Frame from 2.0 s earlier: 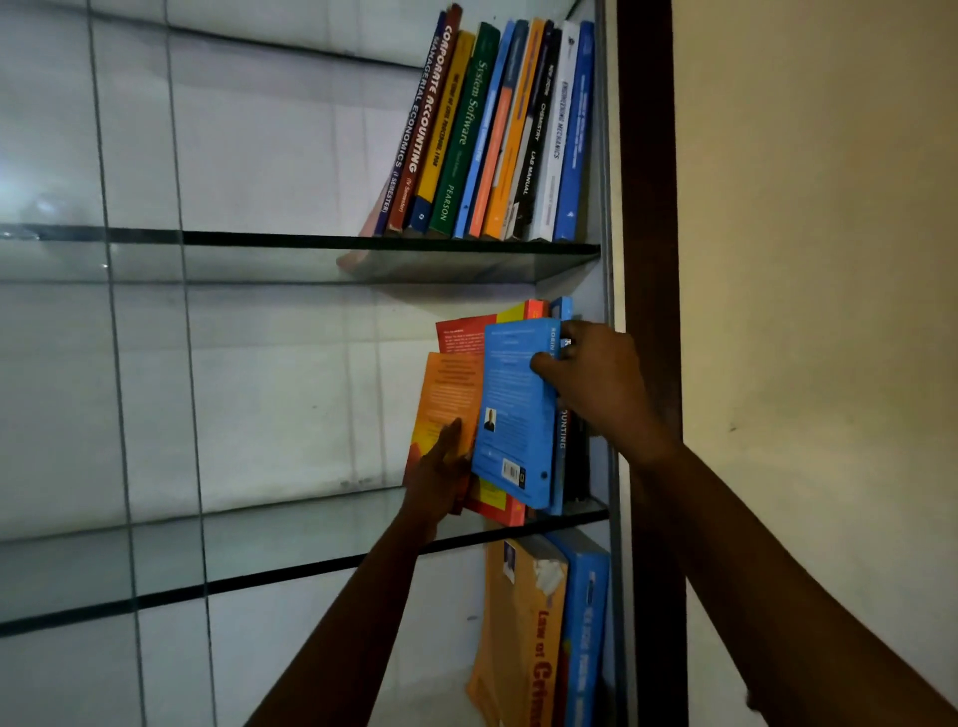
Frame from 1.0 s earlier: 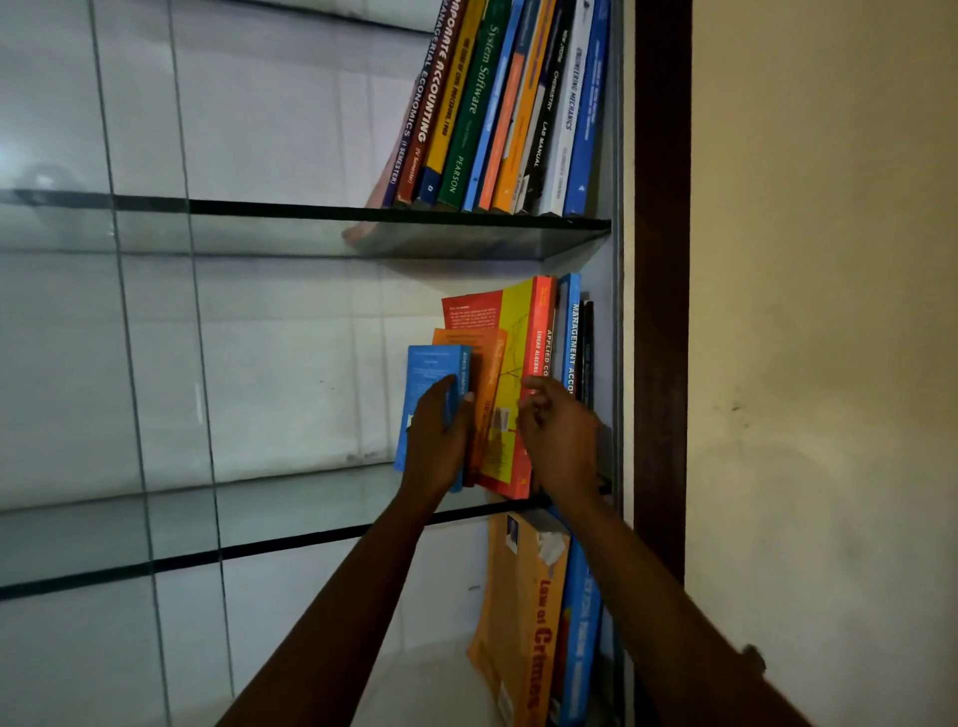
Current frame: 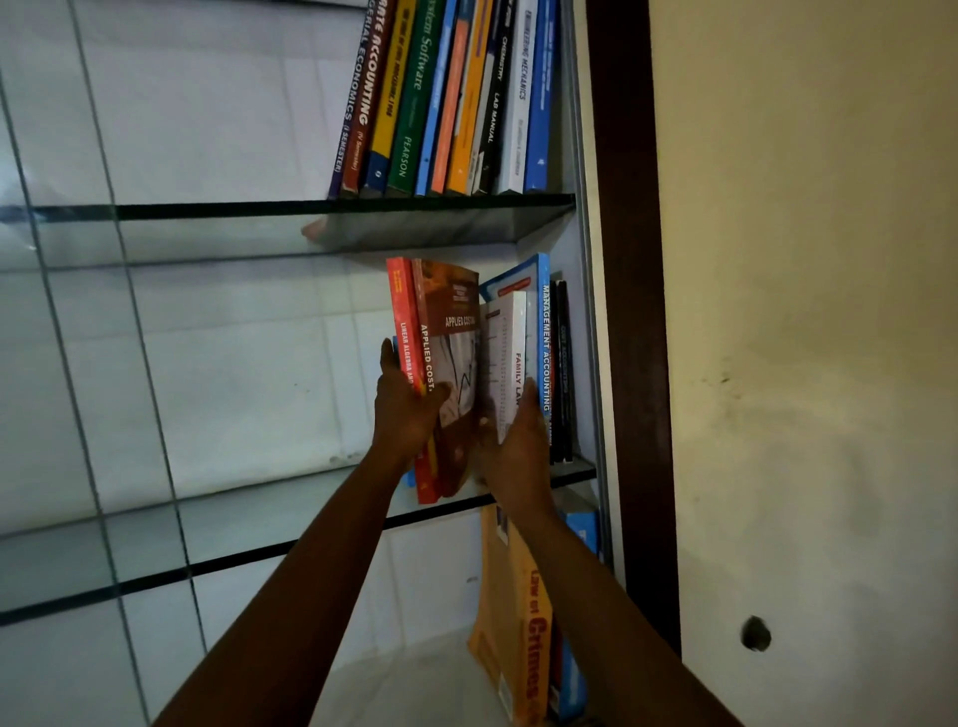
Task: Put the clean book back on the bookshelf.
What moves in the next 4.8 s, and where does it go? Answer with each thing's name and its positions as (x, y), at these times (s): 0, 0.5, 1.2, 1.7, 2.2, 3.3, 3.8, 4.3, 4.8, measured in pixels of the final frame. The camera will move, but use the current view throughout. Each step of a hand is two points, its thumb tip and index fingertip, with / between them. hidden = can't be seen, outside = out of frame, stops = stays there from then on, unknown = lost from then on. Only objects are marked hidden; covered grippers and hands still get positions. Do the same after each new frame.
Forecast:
small blue paperback: (405, 401) (395, 396) (440, 397) (450, 408) hidden (389, 412) (399, 402) (418, 402) (421, 397)
orange paperback: hidden hidden (456, 372) (456, 372) hidden (393, 397) (403, 393) (426, 388) (450, 384)
white Family Law book: (506, 367) (494, 379) (545, 365) (594, 440) (440, 383) (466, 383) (455, 376) (461, 381) (467, 370)
red-and-yellow and brown textbook pair: (434, 375) (424, 377) (493, 351) stops
left hand: (448, 380)/(407, 336) (452, 399)/(397, 363) (522, 393)/(440, 376) (429, 392)/(432, 404) (360, 363)/(361, 349) (412, 392)/(380, 353) (431, 399)/(388, 360) (433, 396)/(414, 369) (480, 397)/(439, 361)
right hand: (481, 416)/(523, 377) (487, 398)/(503, 385) (547, 385)/(553, 362) (616, 478)/(612, 427) (444, 418)/(455, 370) (458, 409)/(482, 388) (448, 395)/(466, 380) (448, 397)/(462, 389) (529, 424)/(535, 397)

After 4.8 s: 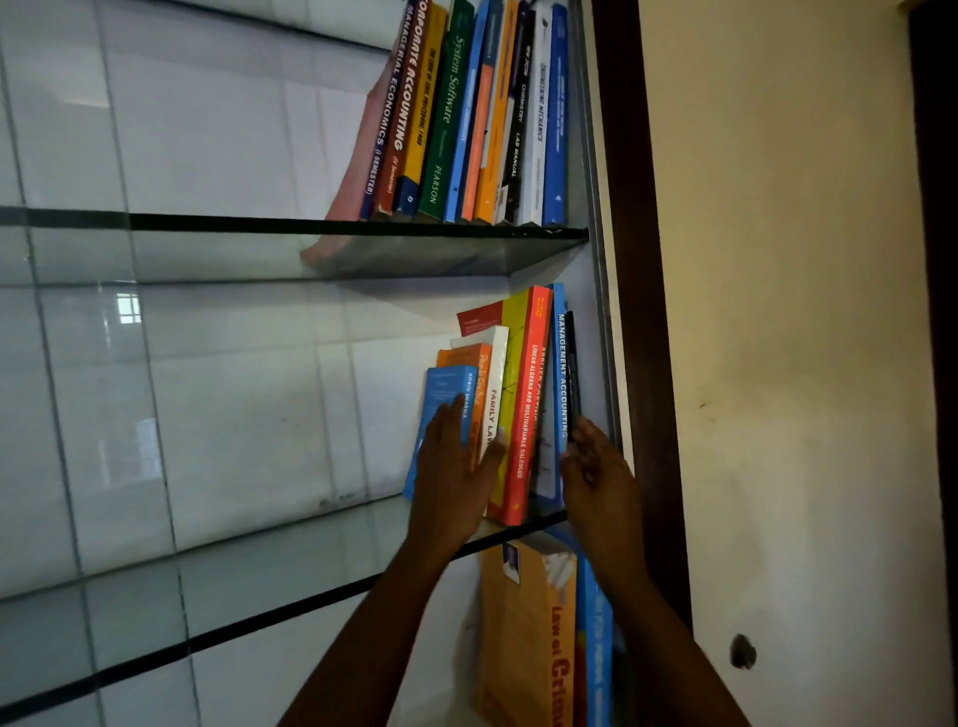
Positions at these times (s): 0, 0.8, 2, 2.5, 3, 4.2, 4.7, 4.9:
small blue paperback: (443, 427) (438, 429) (458, 440) (463, 419) (477, 427) (381, 412) (434, 400) (438, 403)
orange paperback: (474, 412) (453, 377) (481, 392) (490, 402) (500, 409) (392, 392) (447, 381) (453, 390)
white Family Law book: (493, 397) (462, 377) (495, 377) (508, 401) (514, 408) (411, 382) (461, 388) (468, 405)
red-and-yellow and brown textbook pair: (527, 405) (492, 390) (520, 374) (541, 398) (550, 390) stops
blue Management Accounting book: (560, 390) (513, 387) (542, 373) (574, 384) stops
pair of black books: (572, 393) (559, 406) (590, 395) (643, 403) (715, 429) (469, 394) (496, 406) (499, 411)
left hand: (513, 424)/(457, 389) (518, 395)/(419, 355) (548, 390)/(451, 362) (551, 414)/(479, 375) (528, 420)/(473, 383) (431, 413)/(380, 377) (467, 419)/(453, 359) (472, 425)/(457, 357)
right hand: (557, 451)/(562, 423) (543, 443)/(569, 396) (584, 407)/(615, 362) (647, 417)/(668, 367) (748, 442)/(760, 384) (461, 418)/(499, 383) (463, 432)/(499, 396) (486, 434)/(517, 382)

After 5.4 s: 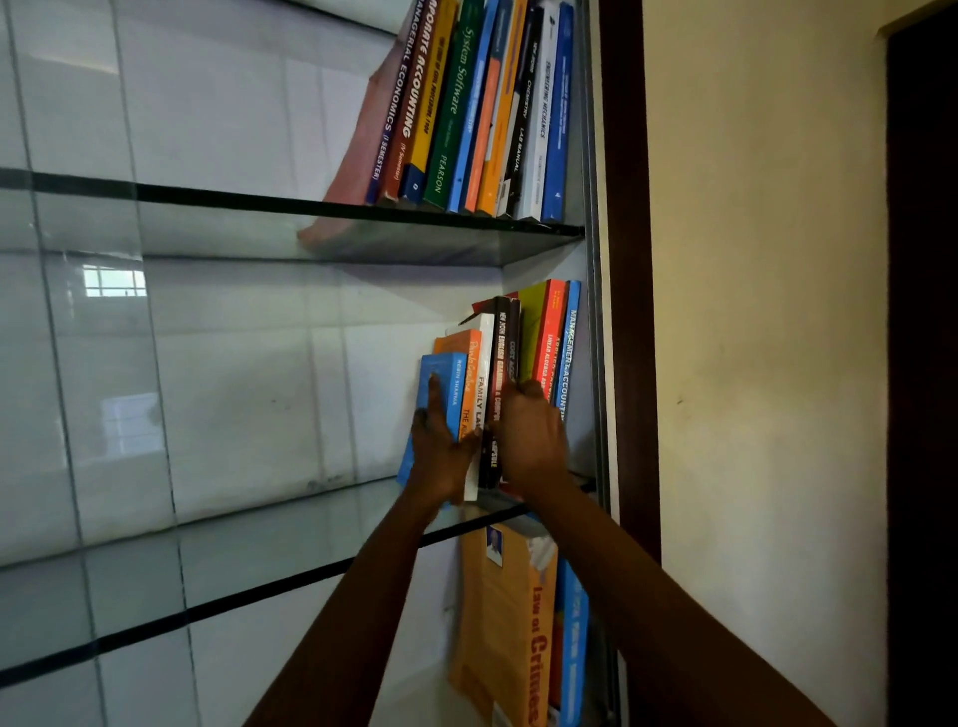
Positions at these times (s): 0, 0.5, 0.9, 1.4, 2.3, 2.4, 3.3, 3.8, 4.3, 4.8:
left hand: (483, 426)/(432, 379) (474, 426)/(430, 399) (513, 489)/(433, 406) (534, 476)/(433, 398) (548, 487)/(439, 401) (547, 480)/(444, 399) (412, 401)/(446, 424) (451, 408)/(436, 422) (519, 451)/(554, 415) (519, 447)/(557, 413)
right hand: (495, 405)/(504, 380) (514, 503)/(496, 452) (517, 413)/(541, 399) (509, 388)/(537, 360) (526, 450)/(550, 404) (528, 450)/(552, 404) (453, 463)/(504, 426) (503, 468)/(546, 419) (528, 490)/(558, 447) (547, 478)/(570, 440)

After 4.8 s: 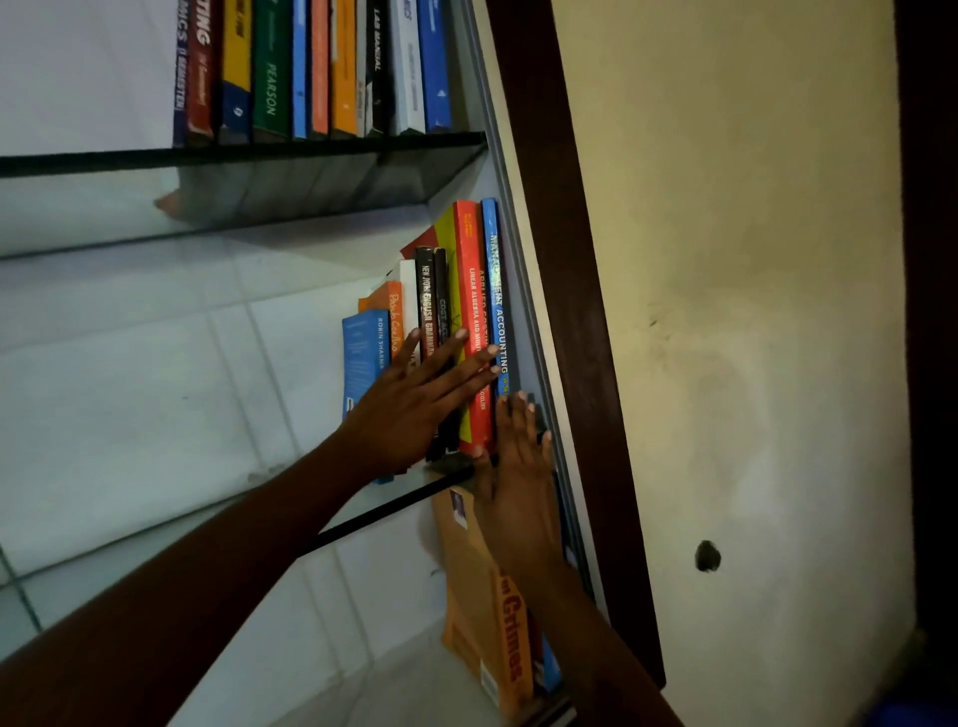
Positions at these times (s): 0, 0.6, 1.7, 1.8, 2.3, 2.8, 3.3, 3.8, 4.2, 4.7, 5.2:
maroon accounting and economics book pair: (195, 72) (195, 72) (195, 72) (195, 72) (195, 72) outside (145, 3) outside outside outside outside
left hand: (449, 406)/(490, 362) (466, 480)/(477, 426) (453, 375)/(423, 292) (432, 294)/(397, 199) (306, 87)/outside (250, 23)/outside outside/(113, 6) (183, 63)/(167, 25) (192, 81)/(149, 42) (217, 86)/(191, 49) (233, 196)/(208, 148)
right hand: (476, 438)/(505, 390) (511, 506)/(511, 439) (511, 370)/(503, 299) (491, 298)/(487, 224) (334, 69)/outside (321, 89)/outside outside outside outside outside (290, 178)/(282, 110)

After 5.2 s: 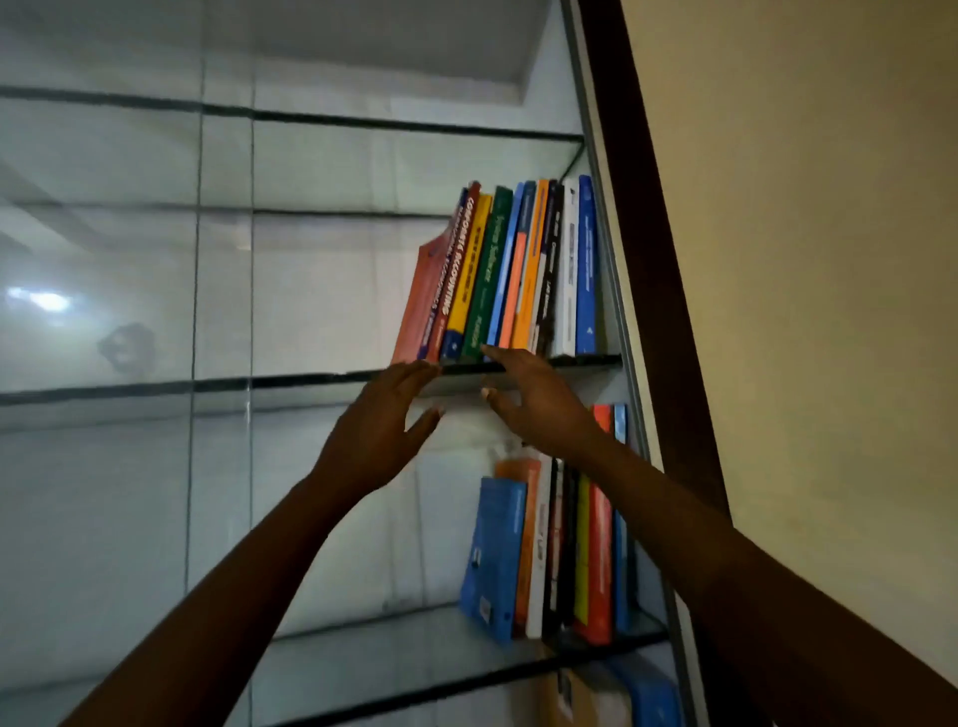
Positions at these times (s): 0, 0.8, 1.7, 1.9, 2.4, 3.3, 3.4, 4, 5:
sliding glass door panel: (126, 405) (126, 405) outside outside (50, 662) (382, 564) (406, 560) (441, 578) (342, 638)
left hand: (450, 408)/(435, 370) outside outside outside outside outside/(581, 695) outside/(558, 707) outside outside
right hand: (482, 392)/(483, 346) outside outside outside outside outside outside outside outside

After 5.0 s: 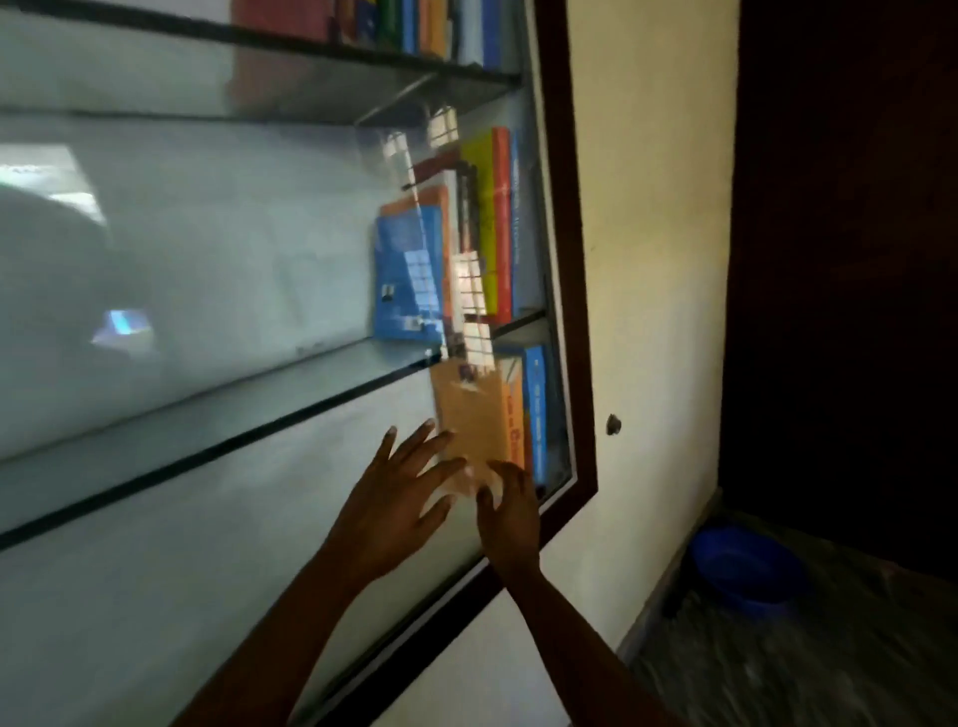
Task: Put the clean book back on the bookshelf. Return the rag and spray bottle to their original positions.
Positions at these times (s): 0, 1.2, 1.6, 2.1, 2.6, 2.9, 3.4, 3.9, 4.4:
left hand: (452, 498)/(458, 466) (237, 593)/(259, 532) outside unknown
right hand: (479, 483)/(487, 463) (268, 610)/(278, 565) outside/(255, 694) unknown

